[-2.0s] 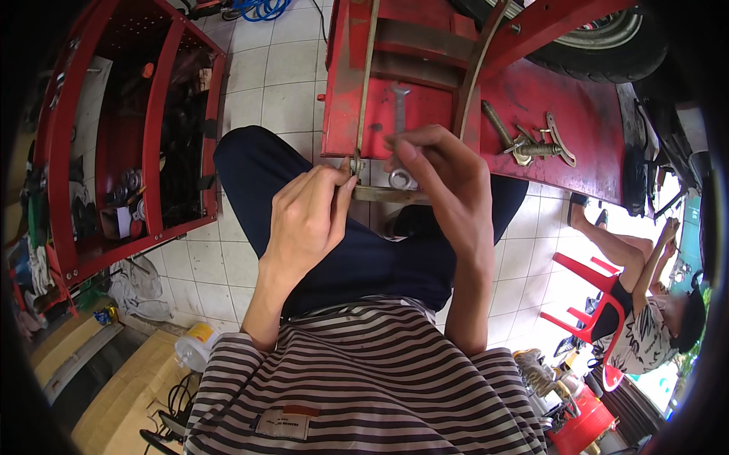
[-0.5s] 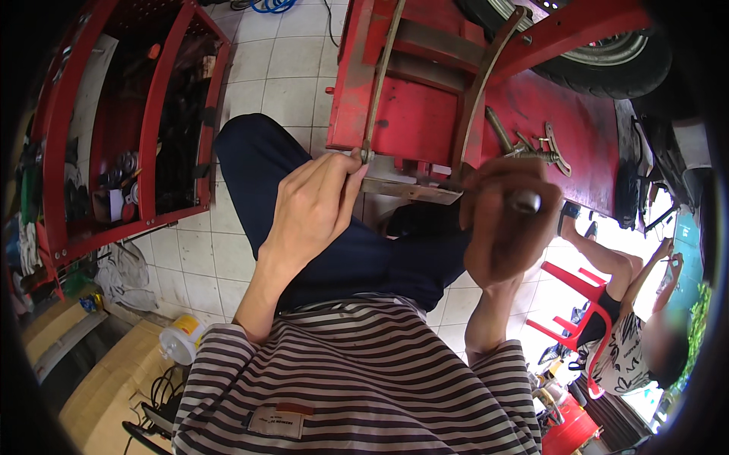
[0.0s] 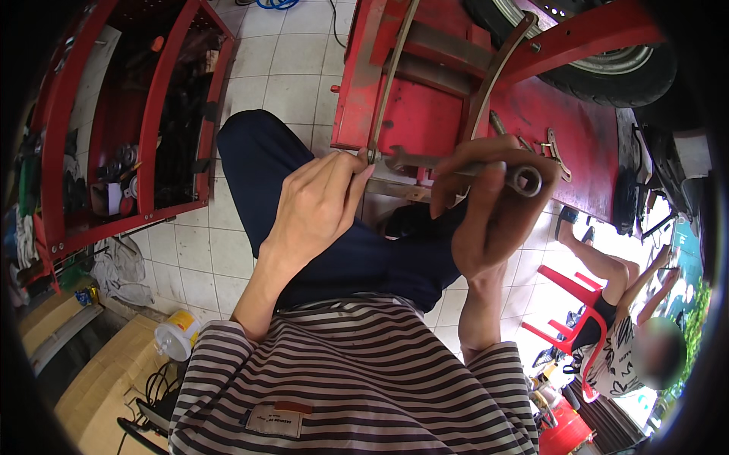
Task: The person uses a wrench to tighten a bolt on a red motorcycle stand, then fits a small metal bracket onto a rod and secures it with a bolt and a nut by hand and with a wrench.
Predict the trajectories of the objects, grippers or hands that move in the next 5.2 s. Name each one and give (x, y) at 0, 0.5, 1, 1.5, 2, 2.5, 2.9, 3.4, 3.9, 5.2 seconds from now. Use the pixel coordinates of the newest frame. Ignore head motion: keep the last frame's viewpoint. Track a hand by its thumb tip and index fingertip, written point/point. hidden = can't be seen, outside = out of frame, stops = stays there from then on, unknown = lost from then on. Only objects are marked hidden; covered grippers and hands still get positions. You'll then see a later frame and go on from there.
silver combination wrench: (456, 168) (433, 139) (411, 99) (405, 116) (440, 126) (480, 163) (443, 175) (433, 112) (399, 114) (423, 187)
right hand: (484, 162)/(501, 153) (432, 125)/(463, 112) (418, 60)/(434, 56) (418, 92)/(413, 81) (437, 117)/(466, 98) (514, 166)/(499, 158) (470, 184)/(458, 172) (439, 81)/(469, 58) (411, 71)/(413, 77) (395, 198)/(411, 205)

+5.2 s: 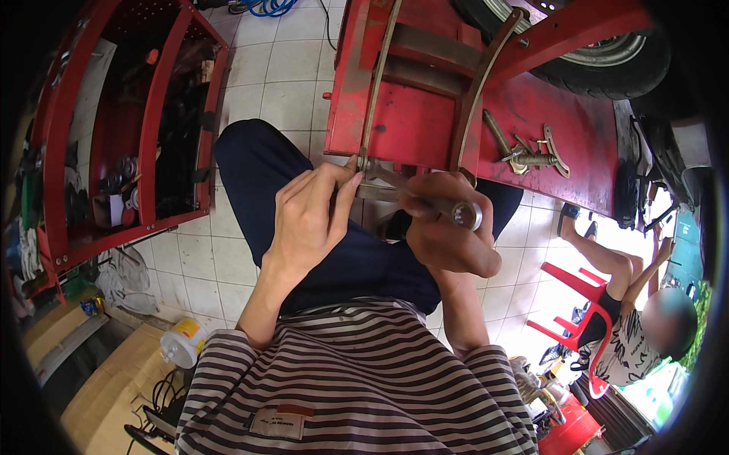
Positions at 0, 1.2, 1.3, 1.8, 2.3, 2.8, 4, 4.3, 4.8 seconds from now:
silver combination wrench: (412, 191) (392, 106) (394, 105) (488, 237) (484, 241) (479, 247) (583, 160) (602, 180) (594, 181)
left hand: (355, 177)/(347, 183) (353, 177)/(345, 184) (354, 178)/(346, 183) (348, 179)/(343, 170) (340, 165)/(336, 174) (344, 153)/(336, 157) (440, 248)/(454, 241) (443, 248)/(463, 244) (440, 247)/(458, 247)
right hand: (386, 203)/(400, 210) (398, 67)/(409, 53) (406, 66)/(415, 51) (519, 221)/(541, 202) (506, 230)/(507, 224) (501, 234)/(502, 228) (619, 181)/(616, 161) (632, 208)/(628, 191) (623, 186)/(614, 178)

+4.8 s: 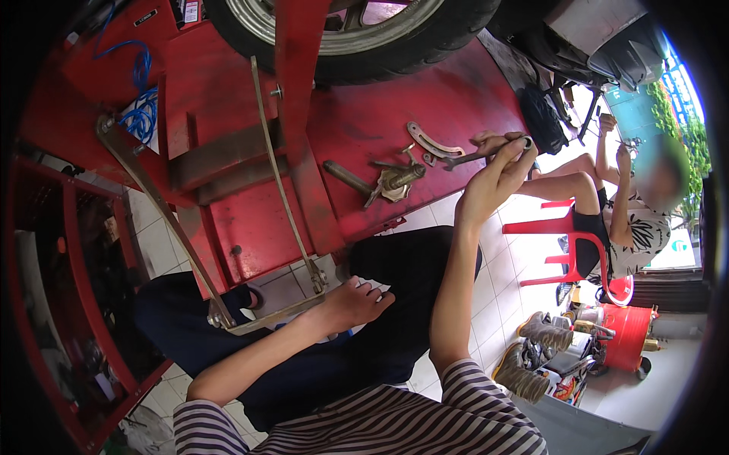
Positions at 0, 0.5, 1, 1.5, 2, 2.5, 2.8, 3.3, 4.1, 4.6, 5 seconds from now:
silver combination wrench: (481, 155) (451, 116) (436, 142) (448, 128) (460, 126) (448, 150) (446, 145) (444, 138) (438, 141) (464, 136) (461, 143)
long brass-coloured bolt: (411, 155) (411, 155) (406, 152) (422, 144) (429, 139) (402, 140) stops
left hand: (369, 303)/(386, 293) (362, 306)/(376, 297) (356, 310)/(370, 299) (353, 312)/(365, 300) (351, 310)/(360, 302) (353, 312)/(367, 300) (363, 309)/(374, 299) (364, 309)/(372, 300) (361, 314)/(371, 302) (355, 316)/(365, 306) (348, 316)/(362, 305)
right hand: (519, 138)/(504, 134) (432, 107)/(440, 112) (413, 152)/(418, 135) (430, 127)/(435, 126) (436, 118)/(441, 118) (428, 162)/(431, 149) (425, 155)/(430, 149) (417, 141)/(423, 135) (415, 145)/(414, 134) (438, 137)/(441, 122) (438, 162)/(446, 147)

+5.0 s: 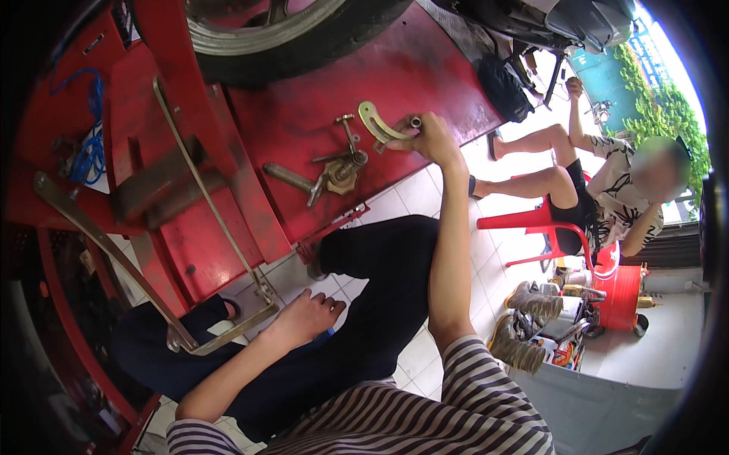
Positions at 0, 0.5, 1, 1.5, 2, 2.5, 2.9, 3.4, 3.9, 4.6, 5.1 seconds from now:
silver combination wrench: (416, 123) (424, 119) (422, 110) (424, 89) (433, 76) (424, 73) (431, 81) (422, 80) (428, 84) (407, 95) (384, 101)
left hand: (321, 316)/(334, 304) (326, 317)/(335, 305) (324, 323)/(331, 314) (307, 322)/(308, 313) (313, 304)/(312, 299) (307, 309)/(307, 303) stops
right hand: (392, 146)/(400, 128) (392, 145)/(402, 132) (391, 128)/(400, 107) (391, 90)/(405, 79) (402, 59)/(419, 58) (398, 56)/(412, 56) (404, 63)/(414, 60) (393, 65)/(405, 62) (395, 66)/(406, 65) (374, 91)/(384, 87) (351, 115)/(360, 106)

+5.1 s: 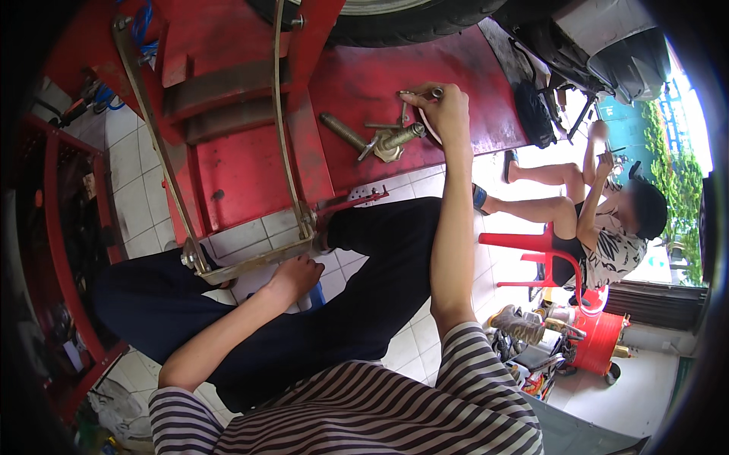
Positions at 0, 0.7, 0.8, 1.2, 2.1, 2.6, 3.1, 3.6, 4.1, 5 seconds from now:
silver combination wrench: (437, 93) (443, 97) (447, 98) (465, 90) (246, 151) (176, 225) (178, 219) (154, 244) (172, 210) (171, 213)
left hand: (306, 277)/(312, 269) (314, 276)/(318, 271) (315, 277)/(319, 272) (349, 310)/(346, 308) (205, 271)/(187, 227) (205, 260)/(195, 235) stops
right hand: (405, 96)/(414, 92) (409, 98)/(419, 95) (411, 97)/(420, 93) (438, 67)/(443, 71) (277, 34)/(238, 119) (161, 177)/(186, 206) (168, 216)/(170, 216) (154, 247)/(154, 233) (160, 201)/(178, 198) (159, 209)/(177, 202)

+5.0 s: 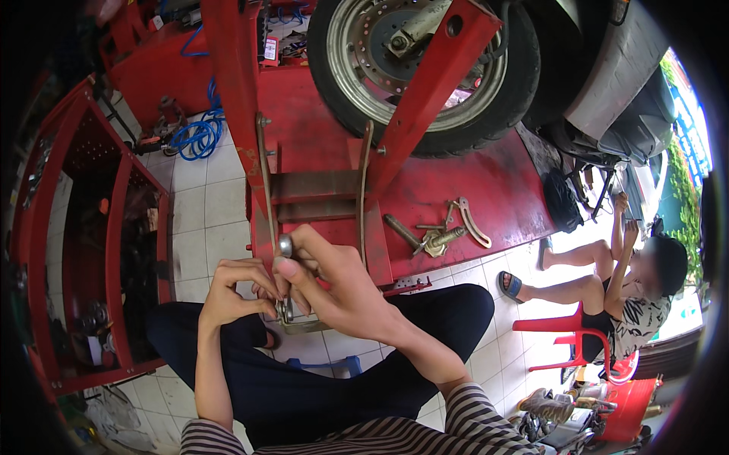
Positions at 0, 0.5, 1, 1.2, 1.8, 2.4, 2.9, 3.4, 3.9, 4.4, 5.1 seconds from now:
silver combination wrench: (286, 273) (286, 270) (271, 261) (262, 272) (260, 268) (359, 254) (451, 223) (453, 224) (451, 225) (451, 227) (521, 237)
left hand: (281, 311)/(275, 293) (282, 313)/(274, 295) (267, 304)/(246, 288) (262, 303)/(241, 287) (256, 291)/(238, 259) (279, 316)/(271, 293) (284, 316)/(278, 297) (285, 316)/(280, 298) (285, 315)/(281, 297) (285, 314)/(282, 297) (281, 317)/(275, 293)
right hand: (278, 268)/(290, 266) (279, 268)/(289, 262) (263, 274)/(272, 261) (259, 280)/(269, 268) (254, 286)/(268, 273) (349, 246)/(343, 227) (513, 189)/(487, 173) (509, 192)/(484, 181) (506, 188)/(479, 184) (503, 189)/(479, 183) (588, 243)/(576, 223)

